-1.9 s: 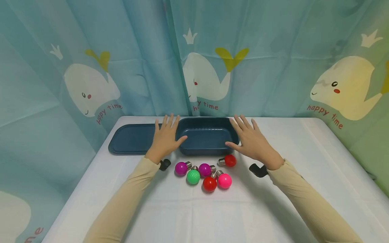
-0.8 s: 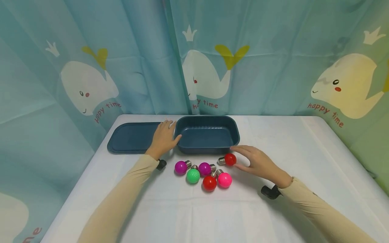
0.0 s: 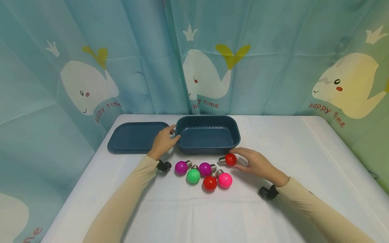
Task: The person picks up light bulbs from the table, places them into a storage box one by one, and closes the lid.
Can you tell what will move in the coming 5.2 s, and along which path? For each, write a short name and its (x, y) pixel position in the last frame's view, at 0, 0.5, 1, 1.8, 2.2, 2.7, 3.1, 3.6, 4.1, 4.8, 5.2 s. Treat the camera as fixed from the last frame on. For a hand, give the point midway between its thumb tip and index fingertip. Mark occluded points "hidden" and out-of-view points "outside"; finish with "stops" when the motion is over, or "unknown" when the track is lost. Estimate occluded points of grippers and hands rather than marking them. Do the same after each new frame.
red light bulb: (230, 160) (230, 160) (230, 160) (230, 160) (230, 160) (232, 160) (234, 160) (236, 151) (233, 140) (219, 124) (212, 118)
right hand: (232, 161) (231, 161) (231, 161) (231, 161) (231, 161) (233, 161) (236, 160) (239, 151) (235, 140) (222, 123) (214, 118)

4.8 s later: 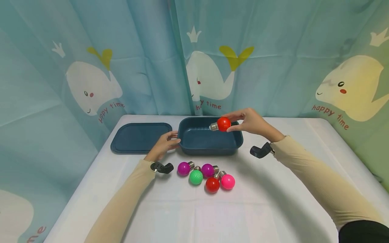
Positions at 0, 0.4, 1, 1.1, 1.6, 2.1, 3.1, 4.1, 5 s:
red light bulb: (222, 125) (215, 119) (207, 117) (206, 117) (201, 119) (197, 123) (193, 131) stops
right hand: (225, 124) (217, 120) (208, 116) (207, 116) (203, 118) (198, 123) (194, 130) (194, 130) (201, 122)

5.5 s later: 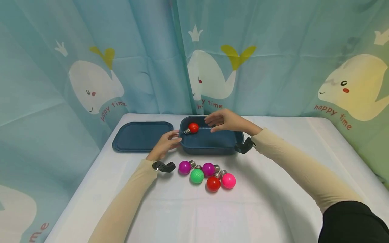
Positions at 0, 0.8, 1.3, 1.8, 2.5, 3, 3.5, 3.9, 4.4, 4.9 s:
right hand: (208, 127) (222, 150) (226, 165) (225, 173) (224, 175) (225, 176) (228, 177) stops

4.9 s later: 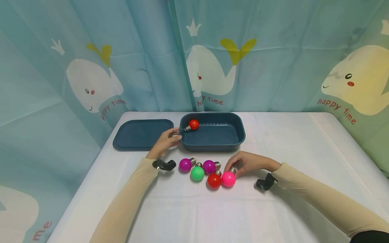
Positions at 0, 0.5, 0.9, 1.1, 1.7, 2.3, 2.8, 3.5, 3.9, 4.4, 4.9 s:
pink light bulb: (229, 178) (229, 178) (228, 177) (227, 177) (229, 173) (236, 163) (237, 148) (225, 119) (218, 111) (212, 113) (210, 116)
right hand: (229, 177) (230, 176) (230, 174) (230, 174) (233, 171) (240, 160) (241, 145) (230, 118) (222, 110) (215, 111) (213, 114)

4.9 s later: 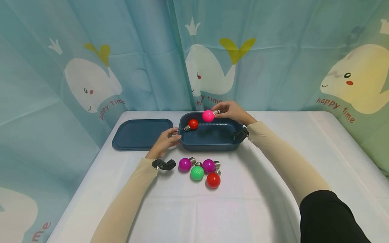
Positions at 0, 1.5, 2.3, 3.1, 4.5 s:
pink light bulb: (209, 116) (204, 123) (204, 126) stops
right hand: (212, 114) (208, 121) (208, 125) (208, 127) (214, 120)

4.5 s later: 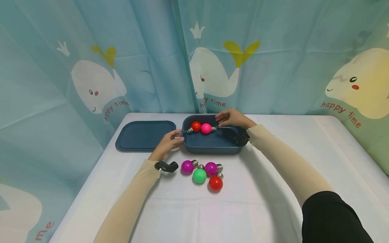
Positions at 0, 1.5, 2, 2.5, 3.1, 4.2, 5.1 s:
right hand: (217, 122) (220, 134) (225, 150) (225, 164) (221, 174) (218, 181) (223, 183)

